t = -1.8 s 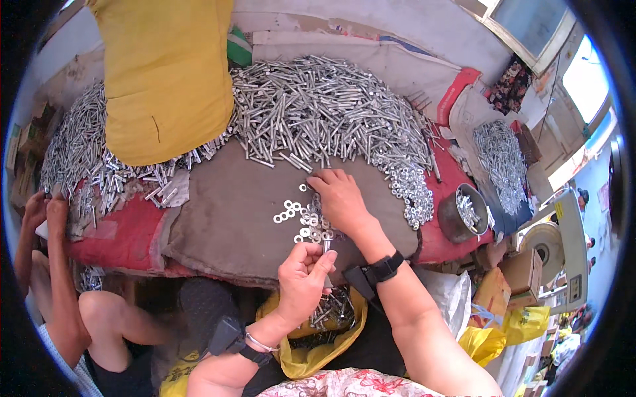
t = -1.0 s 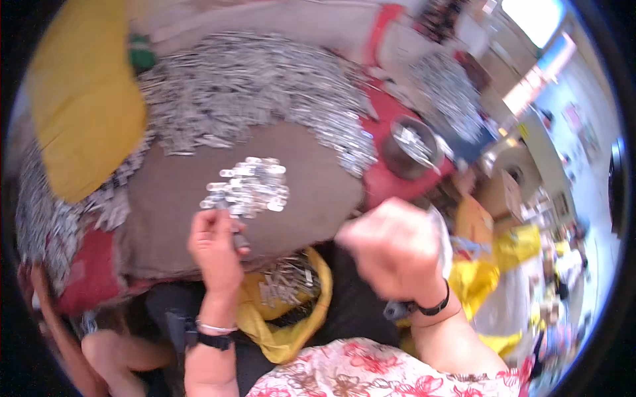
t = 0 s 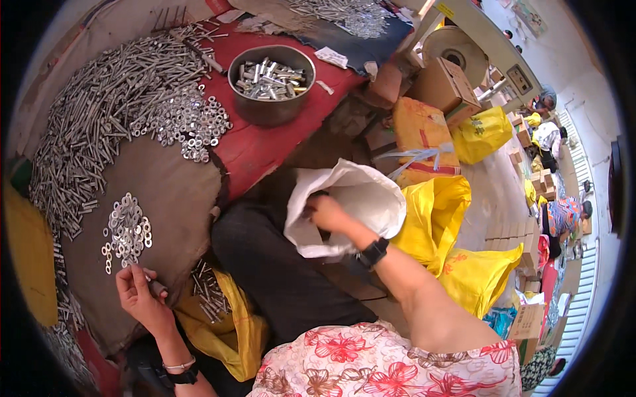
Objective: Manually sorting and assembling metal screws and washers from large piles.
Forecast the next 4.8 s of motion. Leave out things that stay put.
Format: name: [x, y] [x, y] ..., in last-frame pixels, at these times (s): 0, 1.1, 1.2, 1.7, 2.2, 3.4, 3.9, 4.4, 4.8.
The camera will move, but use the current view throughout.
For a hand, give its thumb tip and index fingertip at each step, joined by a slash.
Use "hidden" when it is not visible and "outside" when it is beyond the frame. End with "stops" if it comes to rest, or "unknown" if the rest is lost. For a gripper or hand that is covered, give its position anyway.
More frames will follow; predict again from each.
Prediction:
steel bolt with sleeve: [142, 275] [151, 264] [150, 265] [149, 261] [146, 262] [164, 270] [157, 263] [151, 259] [148, 259]
handful of small spring washers: hidden hidden hidden hidden [359, 208] [99, 269] [99, 260] stops
left hand: [132, 266]/[136, 270] [153, 268]/[152, 270] [153, 268]/[153, 271] [151, 262]/[153, 265] [149, 263]/[153, 267] [168, 272]/[172, 278] [164, 269]/[168, 270] [156, 266]/[160, 266] [151, 262]/[155, 263]
right hand: [308, 215]/[302, 211] [298, 190]/[302, 184] [309, 192]/[313, 186] [332, 191]/[334, 188] [355, 193]/[354, 194] [113, 264]/[96, 252] [136, 212]/[137, 206] [145, 222]/[144, 216] [145, 201]/[146, 192]

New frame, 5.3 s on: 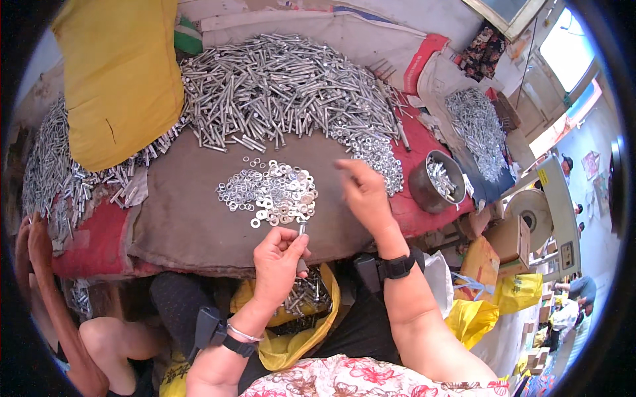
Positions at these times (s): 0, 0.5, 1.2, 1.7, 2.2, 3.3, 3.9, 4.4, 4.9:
steel bolt with sleeve: [301, 230] [302, 229] [292, 222] [289, 220] [234, 205] [270, 216] [283, 231] [288, 228] [288, 223]
left hand: [305, 237]/[303, 239] [306, 236]/[304, 238] [297, 229]/[294, 232] [291, 227]/[289, 230] [237, 207]/[237, 214] [273, 221]/[271, 224] [289, 235]/[285, 238] [290, 236]/[288, 235] [290, 232]/[287, 232]
right hand: [343, 177]/[339, 165] [331, 184]/[325, 180] [299, 207]/[287, 197] [300, 213]/[286, 201] [292, 223]/[291, 219] [289, 202]/[285, 191] [288, 224]/[286, 218] [353, 164]/[356, 166] [298, 212]/[297, 208]

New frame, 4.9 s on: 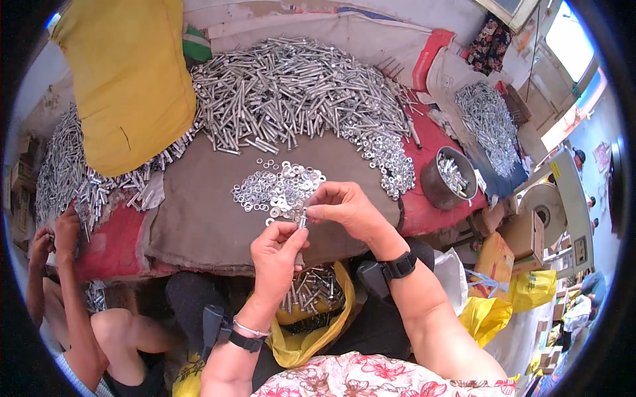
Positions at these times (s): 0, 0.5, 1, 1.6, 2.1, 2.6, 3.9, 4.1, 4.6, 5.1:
steel bolt with sleeve: [301, 222] [301, 230] [299, 228] [302, 230] [298, 232] [257, 217] hidden hidden hidden hidden
steel bolt: hidden hidden hidden hidden hidden hidden [304, 196] [317, 191] [293, 216] [291, 221]
steel anchor sleeve: hidden hidden hidden hidden hidden hidden hidden [197, 150] [272, 199] [284, 213]
small hex nut: [305, 211] [306, 223] [304, 217] [305, 222] [301, 225] hidden hidden hidden hidden hidden
left hand: [303, 232]/[301, 231] [301, 240]/[297, 239] [301, 238]/[294, 236] [301, 238]/[294, 238] [296, 239]/[292, 238] [261, 217]/[261, 221] [179, 154]/[172, 159] [203, 156]/[203, 160] [274, 205]/[277, 205] [288, 222]/[290, 222]
right hand: [311, 211]/[309, 208] [306, 219]/[309, 222] [309, 217]/[304, 213] [306, 220]/[314, 224] [301, 221]/[303, 222] [286, 220]/[264, 201] [301, 207]/[302, 196] [322, 194]/[321, 188] [299, 221]/[300, 210] [314, 187]/[317, 188]

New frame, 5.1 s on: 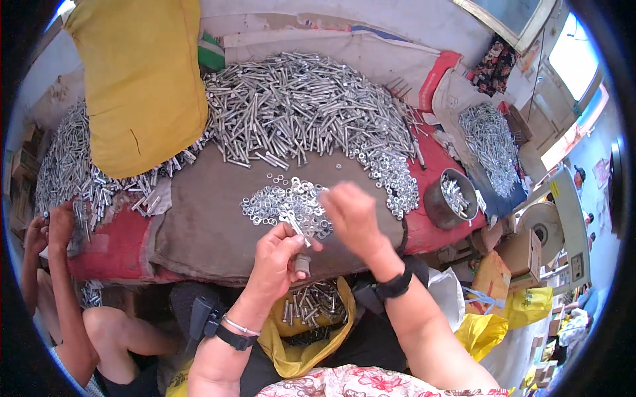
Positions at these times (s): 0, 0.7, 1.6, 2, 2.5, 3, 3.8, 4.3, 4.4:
steel bolt: [301, 235] [304, 223] [275, 214] [297, 225] [303, 231] [299, 225] [302, 228] [273, 221] [318, 245]
steel anchor sleeve: [295, 227] [304, 235] [274, 224] [295, 234] hidden hidden hidden hidden [314, 248]
small hex nut: [338, 166] [338, 166] [338, 166] [338, 166] [338, 166] [328, 173] [305, 217] hidden hidden
left hand: [298, 236]/[300, 237] [306, 229]/[304, 234] [279, 218]/[278, 222] [298, 229]/[296, 230] [306, 238]/[305, 238] [301, 232]/[298, 231] [301, 241]/[299, 238] [275, 225]/[272, 229] [316, 257]/[307, 257]
right hand: [325, 204]/[328, 205] [314, 222]/[308, 211] [288, 184]/[288, 182] [310, 217]/[308, 211] [310, 224]/[308, 225] [334, 177]/[338, 176] [311, 217]/[319, 225] [292, 226]/[285, 210] [309, 182]/[311, 171]

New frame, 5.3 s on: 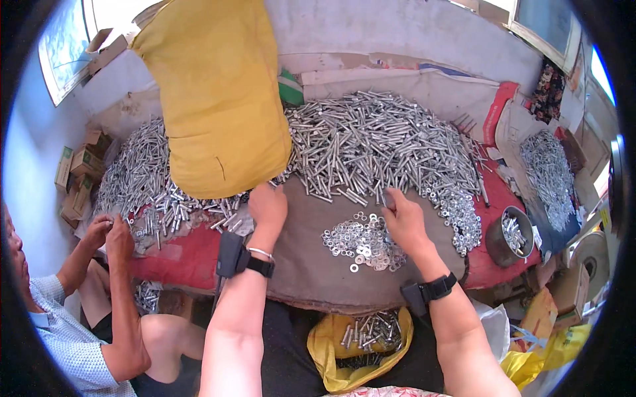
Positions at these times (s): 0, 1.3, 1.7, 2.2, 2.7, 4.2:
steel bolt: [384, 198] [380, 264] [388, 266] [389, 265] [390, 265] [388, 260]
left hand: [277, 188]/[269, 192] [381, 268]/[381, 274] [387, 271]/[388, 275] [390, 271]/[388, 273] [391, 271]/[389, 275] [388, 267]/[386, 268]
right hand: [387, 210]/[389, 193] [412, 234]/[413, 235] [414, 232]/[415, 229] [412, 237]/[413, 235] [415, 243]/[415, 243] [397, 259]/[397, 249]

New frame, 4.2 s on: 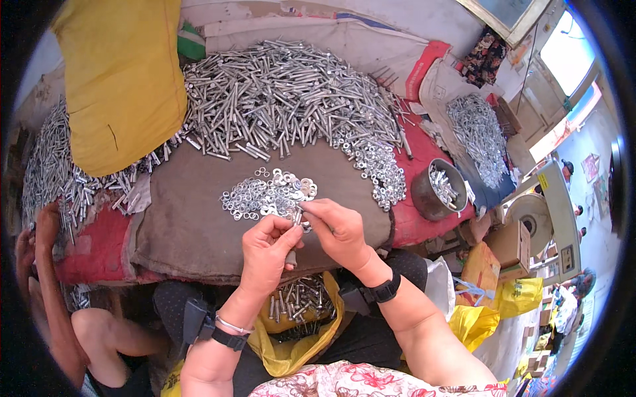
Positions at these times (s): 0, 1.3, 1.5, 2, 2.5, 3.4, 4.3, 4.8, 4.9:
steel bolt: [297, 219] [297, 228] [297, 226] [296, 228] [295, 229] [293, 228] [266, 219] hidden hidden
small hex nut: hidden hidden [322, 192] [298, 218] [298, 221] [296, 223] hidden hidden hidden
left hand: [299, 228]/[296, 229] [299, 233]/[297, 232] [299, 233]/[298, 232] [297, 236]/[295, 236] [291, 237]/[287, 234] [293, 238]/[288, 236] [267, 223]/[266, 223] [296, 232]/[291, 226] [246, 191]/[241, 187]
right hand: [308, 217]/[306, 207] [364, 176]/[362, 175] [335, 190]/[338, 185] [304, 219]/[300, 214] [299, 219]/[302, 217] [306, 206]/[315, 215] [288, 193]/[273, 187] [299, 159]/[299, 152] [301, 160]/[297, 152]

